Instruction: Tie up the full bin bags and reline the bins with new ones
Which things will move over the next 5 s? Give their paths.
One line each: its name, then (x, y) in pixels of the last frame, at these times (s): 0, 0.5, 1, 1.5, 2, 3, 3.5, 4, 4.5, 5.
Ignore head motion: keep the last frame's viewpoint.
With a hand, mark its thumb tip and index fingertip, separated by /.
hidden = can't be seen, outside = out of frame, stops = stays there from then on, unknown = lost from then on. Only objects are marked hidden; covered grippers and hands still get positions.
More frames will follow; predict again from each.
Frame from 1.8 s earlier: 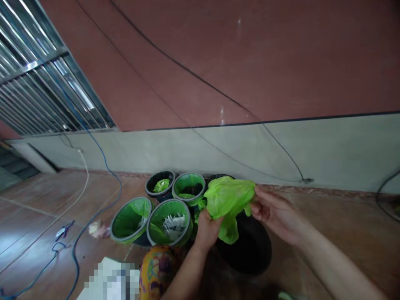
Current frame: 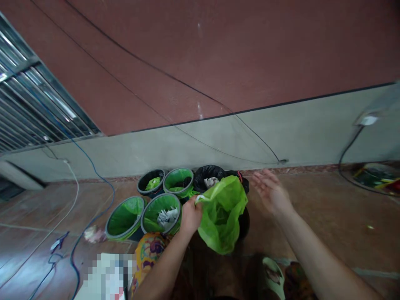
green plastic bin bag: (222, 212) (223, 222) (225, 220) (229, 217) (228, 225) (222, 231) (231, 243) (227, 231) (225, 227) (221, 220)
left hand: (201, 203)/(205, 201) (195, 202)/(200, 198) (194, 203)/(199, 200) (197, 208)/(199, 208) (188, 205)/(191, 205) (191, 213)/(194, 212) (213, 212)/(216, 210) (202, 211)/(205, 210) (208, 210)/(211, 210) (196, 207)/(198, 207)
right hand: (256, 178)/(259, 170) (239, 196)/(232, 194) (234, 211)/(232, 190) (237, 196)/(235, 200) unknown

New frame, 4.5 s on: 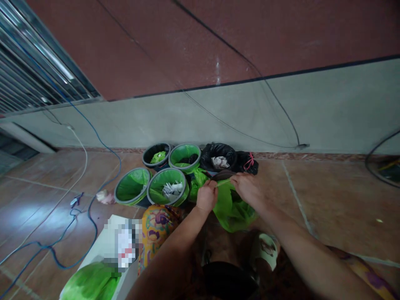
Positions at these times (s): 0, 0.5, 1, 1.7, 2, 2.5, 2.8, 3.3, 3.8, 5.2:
green plastic bin bag: (233, 207) (229, 199) (233, 206) (230, 203) (230, 201) (229, 206) (230, 206) (227, 205) (228, 203) (228, 184)
left hand: (215, 188)/(218, 188) (203, 185)/(205, 185) (217, 192)/(220, 186) (207, 196)/(210, 191) (205, 198)/(206, 194) (215, 192)/(212, 187) (213, 197)/(213, 191) (209, 188)/(212, 185) (211, 198)/(213, 190) (208, 170)/(209, 175)
right hand: (233, 181)/(233, 186) (235, 181)/(232, 169) (222, 182)/(221, 184) (235, 180)/(230, 180) (243, 177)/(238, 177) (229, 186)/(227, 188) (233, 182)/(230, 182) (226, 189)/(222, 179) (229, 179)/(226, 182) (242, 169)/(241, 174)

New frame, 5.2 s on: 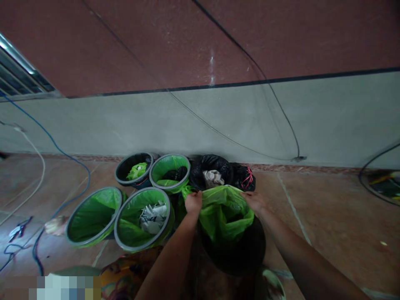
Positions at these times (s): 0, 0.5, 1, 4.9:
green plastic bin bag: (225, 212) (224, 217) (224, 222) (230, 232)

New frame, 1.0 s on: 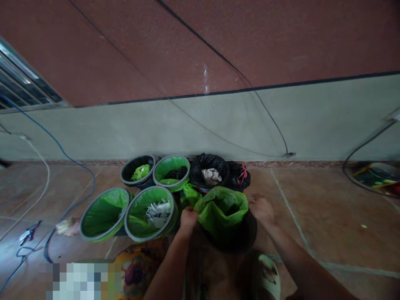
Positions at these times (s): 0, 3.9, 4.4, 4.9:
green plastic bin bag: (222, 212) (227, 220) stops
right hand: (249, 204)/(247, 200) (252, 248)/(251, 246) (251, 249)/(248, 248) (242, 255)/(243, 253)

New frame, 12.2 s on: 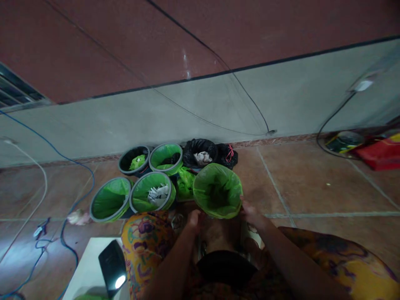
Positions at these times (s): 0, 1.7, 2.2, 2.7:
left hand: (202, 211)/(203, 212) (188, 191)/(189, 191) (193, 188)/(194, 189) (195, 190)/(194, 189)

